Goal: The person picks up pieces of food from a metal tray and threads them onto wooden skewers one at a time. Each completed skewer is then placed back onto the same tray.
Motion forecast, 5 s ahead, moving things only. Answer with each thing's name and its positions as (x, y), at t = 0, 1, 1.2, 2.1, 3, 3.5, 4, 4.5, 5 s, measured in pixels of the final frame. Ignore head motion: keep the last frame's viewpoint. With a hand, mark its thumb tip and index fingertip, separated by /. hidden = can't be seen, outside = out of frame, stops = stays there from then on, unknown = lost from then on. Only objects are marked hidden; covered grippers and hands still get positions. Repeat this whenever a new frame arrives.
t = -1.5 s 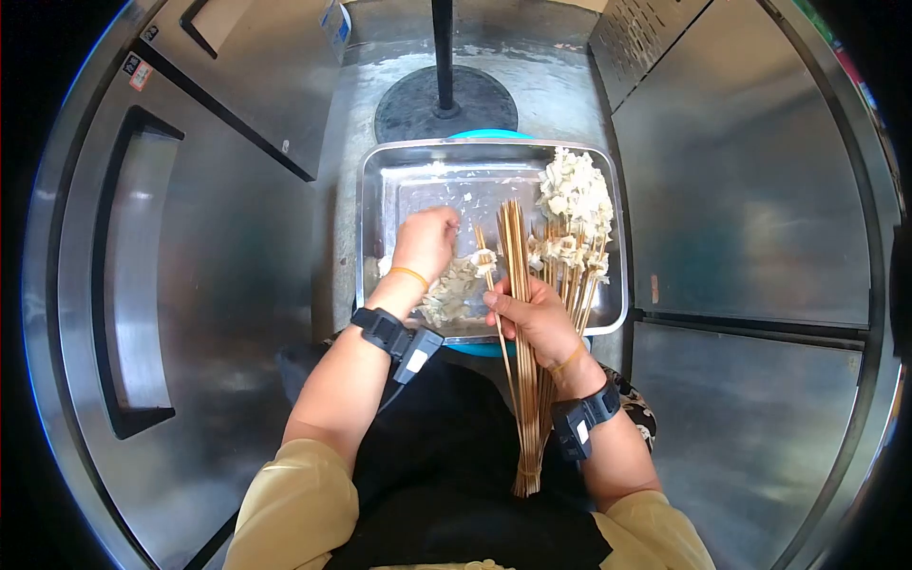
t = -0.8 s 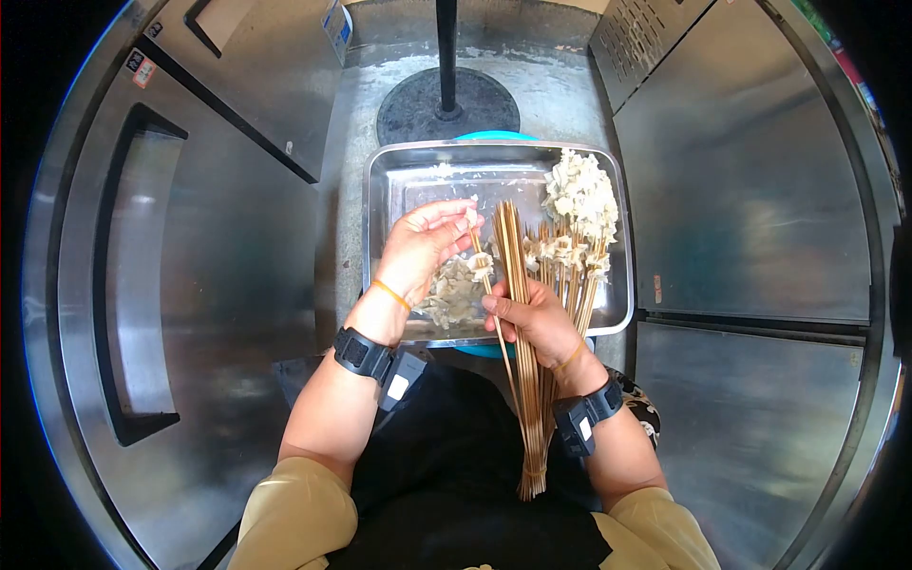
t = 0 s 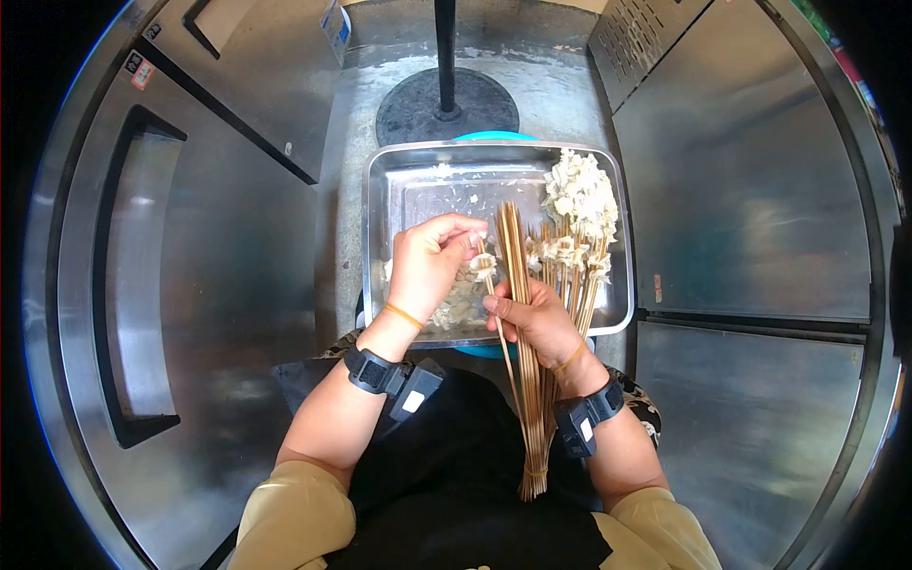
white food piece: (476, 237) (494, 250) (494, 251) (488, 250) stops
left hand: (476, 236)/(483, 227) (466, 237)/(473, 222) (469, 219)/(480, 216) (474, 222)/(485, 215) (477, 224)/(487, 214) (464, 226)/(474, 217) (459, 227)/(468, 219) (465, 225)/(472, 217) (475, 233)/(485, 224)

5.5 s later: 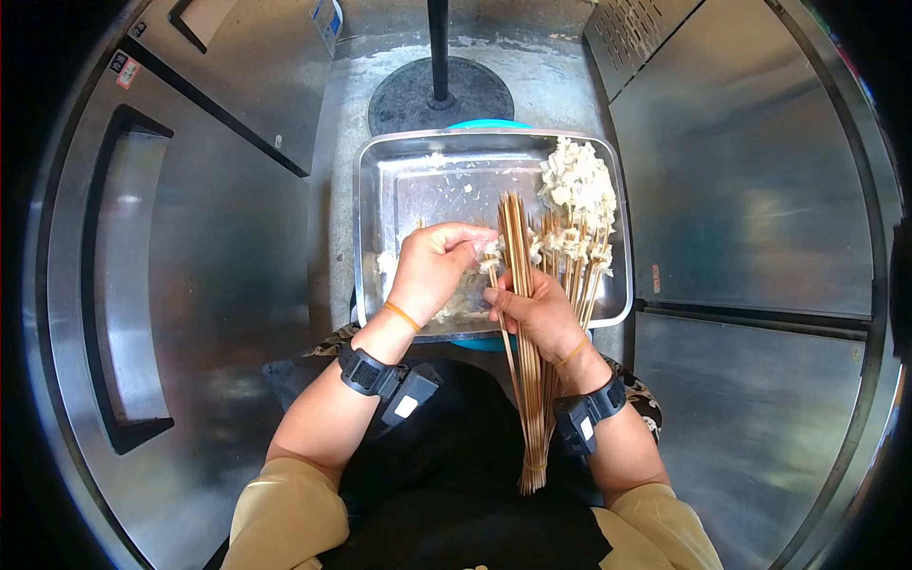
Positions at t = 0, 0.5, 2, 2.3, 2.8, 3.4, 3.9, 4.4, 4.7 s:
left hand: (483, 244)/(492, 235) (494, 256)/(496, 236) (482, 224)/(477, 194) (484, 229)/(480, 203) (388, 244)/(390, 227) (401, 273)/(404, 267) (428, 234)/(436, 227) (452, 243)/(458, 229) (455, 244)/(459, 237)

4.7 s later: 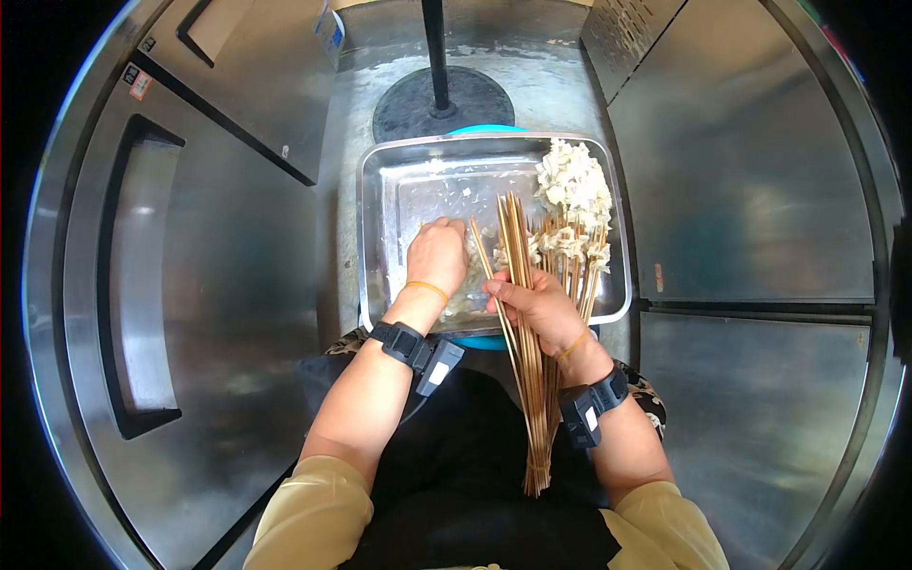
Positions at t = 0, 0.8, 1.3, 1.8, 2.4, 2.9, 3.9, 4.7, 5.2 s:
white food piece: (457, 228) (459, 206) (465, 201) (468, 211) (467, 216) (464, 213) (477, 227) (467, 231) (467, 221)
left hand: (455, 245)/(458, 238) (457, 212)/(462, 207) (461, 206)/(464, 194) (461, 215)/(465, 204) (464, 216)/(465, 209) (461, 212)/(463, 207) (474, 227)/(476, 221) (466, 219)/(469, 217) (467, 222)/(469, 211)

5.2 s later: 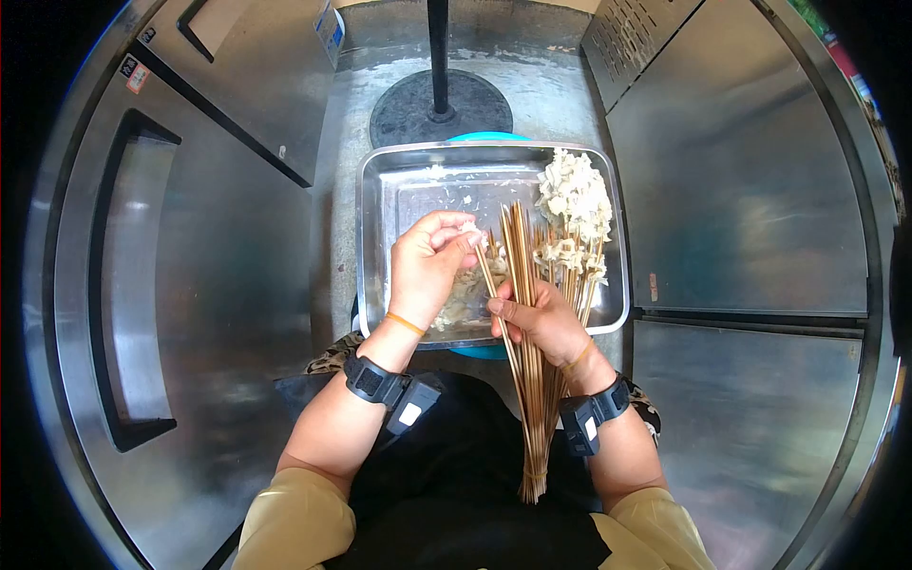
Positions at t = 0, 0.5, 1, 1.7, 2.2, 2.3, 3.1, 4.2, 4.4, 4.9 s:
white food piece: (472, 232) (472, 238) (469, 241) (505, 254) (500, 255) (500, 256) (496, 258) (481, 259) stops
white food piece: hidden hidden hidden hidden hidden hidden (447, 247) (475, 233) stops
left hand: (472, 233)/(473, 221) (468, 233)/(475, 225) (465, 227)/(468, 229) (475, 239)/(481, 239) (444, 286)/(450, 277) (442, 277)/(445, 268) (450, 246)/(457, 242) (471, 233)/(478, 225) (473, 236)/(480, 227) (468, 228)/(473, 224)
right hand: (493, 300)/(497, 304) (490, 306)/(493, 307) (486, 310)/(489, 311) (510, 296)/(514, 297) (506, 296)/(511, 295) (505, 296)/(510, 296) (501, 296)/(507, 298) (491, 300)/(494, 303) stops

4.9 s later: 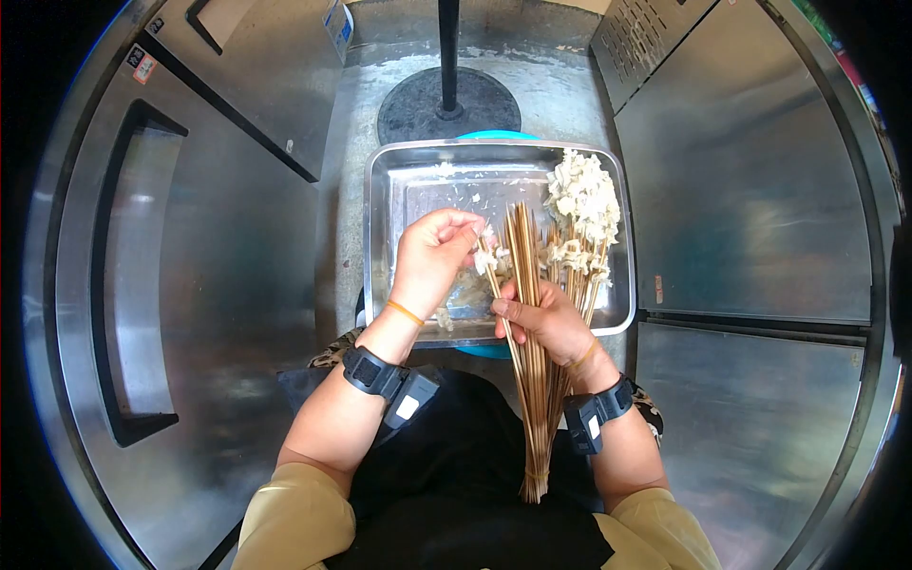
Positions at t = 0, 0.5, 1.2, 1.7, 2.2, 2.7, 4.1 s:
white food piece: (486, 261) (497, 266) (511, 262) (518, 261) hidden hidden hidden
white food piece: (487, 237) (499, 255) (513, 254) (523, 252) hidden hidden hidden
left hand: (477, 226)/(482, 223) (488, 251)/(493, 252) (488, 272)/(487, 275) (520, 269)/(517, 276) (520, 259)/(519, 264) (511, 242)/(510, 242) (450, 253)/(449, 248)
right hand: (496, 303)/(501, 304) (500, 300)/(505, 300) (514, 295)/(516, 292) (525, 290)/(534, 290) (523, 292)/(510, 306) (514, 290)/(502, 290) (516, 290)/(510, 294)

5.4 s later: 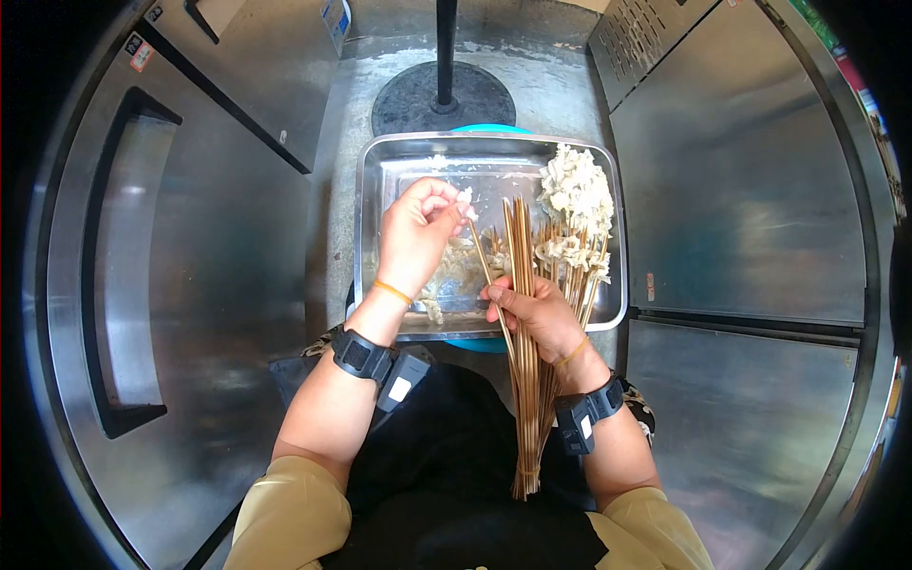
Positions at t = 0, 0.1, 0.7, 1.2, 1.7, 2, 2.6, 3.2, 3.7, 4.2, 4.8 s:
white food piece: (465, 201) (468, 205) (462, 206) (484, 229) (468, 215) (487, 225) (474, 215) (492, 235) (470, 219) (477, 233) (489, 240)
left hand: (465, 207)/(461, 202) (465, 209)/(460, 205) (459, 201)/(456, 197) (481, 227)/(477, 224) (471, 211)/(465, 206) (483, 227)/(476, 225) (473, 218)/(468, 202) (490, 233)/(494, 225) (470, 210)/(479, 197) (479, 224)/(486, 226) (467, 219)/(472, 214)

